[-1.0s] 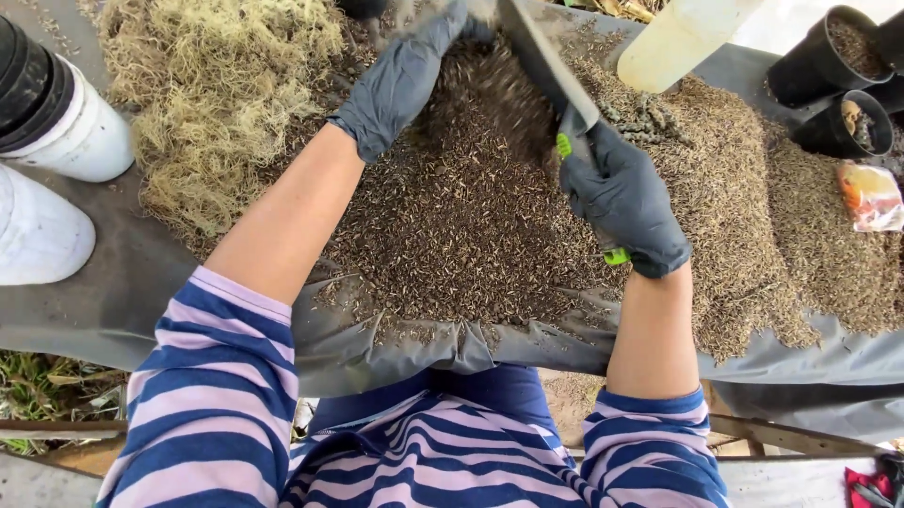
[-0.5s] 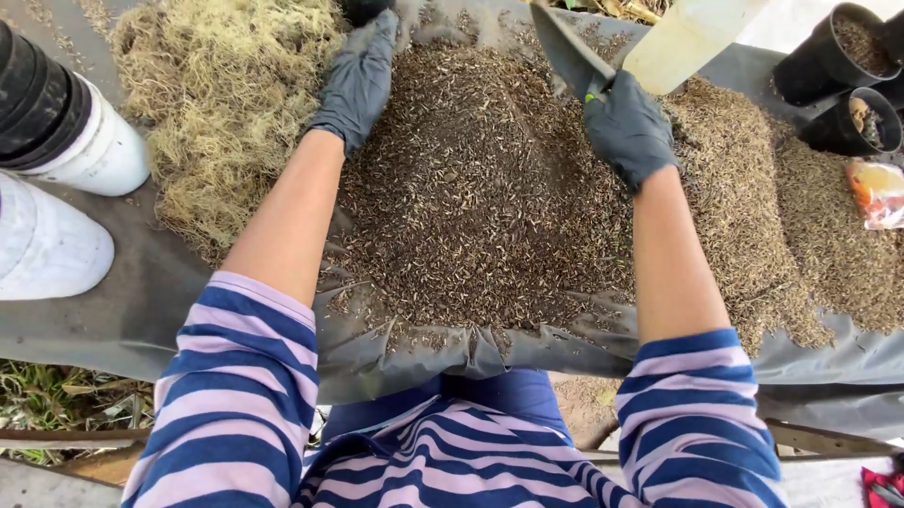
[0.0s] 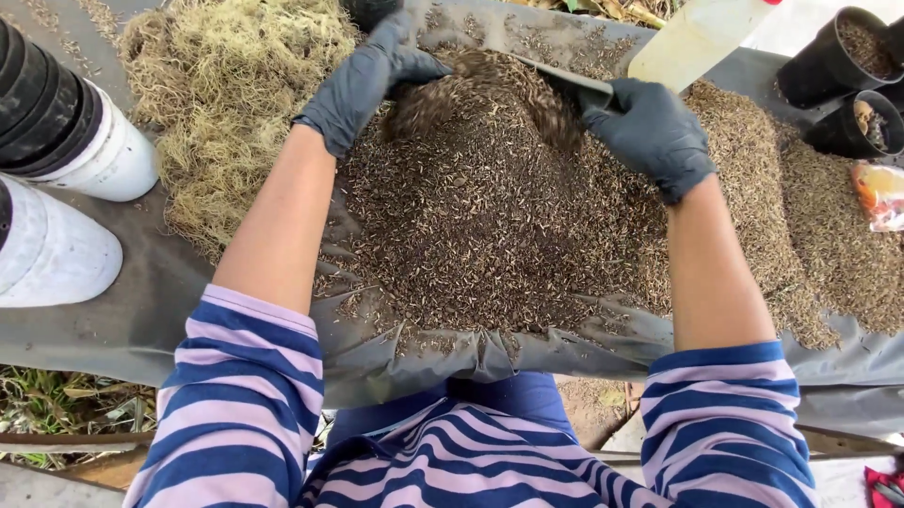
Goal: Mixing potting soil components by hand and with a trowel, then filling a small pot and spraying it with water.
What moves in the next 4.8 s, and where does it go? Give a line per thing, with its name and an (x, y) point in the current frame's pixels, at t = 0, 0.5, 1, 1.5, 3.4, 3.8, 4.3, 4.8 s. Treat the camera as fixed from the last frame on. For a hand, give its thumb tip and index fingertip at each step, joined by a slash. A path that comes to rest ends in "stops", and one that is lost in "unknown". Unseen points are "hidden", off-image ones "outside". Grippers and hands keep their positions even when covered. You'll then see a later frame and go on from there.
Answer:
metal garden trowel with green handle: (590, 87) (521, 38) (509, 43) (631, 144) (648, 177) (665, 272) (620, 227) (621, 118)
left hand: (398, 20)/(451, 44) (379, 27)/(396, 46) (377, 22)/(383, 39) (492, 95)/(505, 104) (440, 99)/(453, 64) (405, 261)/(361, 178) (450, 220)/(414, 168) (419, 107)/(421, 59)
right hand: (587, 115)/(582, 105) (548, 55)/(544, 55) (528, 52)/(530, 42) (632, 158)/(656, 125) (650, 208)/(676, 201) (655, 319)/(685, 277) (598, 275)/(641, 235) (633, 183)/(656, 126)

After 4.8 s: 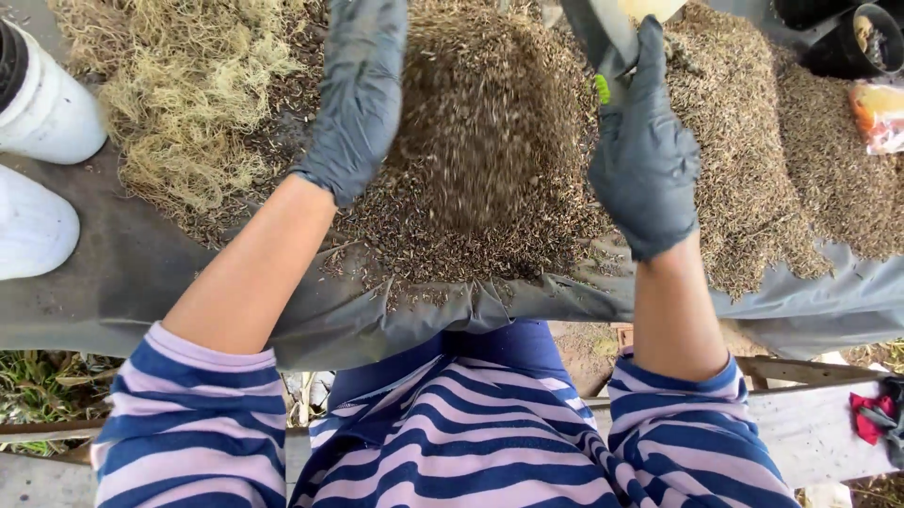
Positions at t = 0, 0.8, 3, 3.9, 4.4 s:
metal garden trowel with green handle: (610, 42) outside (526, 275) (647, 68) (696, 58)
left hand: (387, 43)/outside (343, 41)/(359, 0) (332, 48)/(344, 23) outside outside
right hand: (624, 119)/(649, 48) (593, 55)/outside (574, 280)/(547, 252) (647, 109)/(679, 66) (685, 113)/(738, 71)

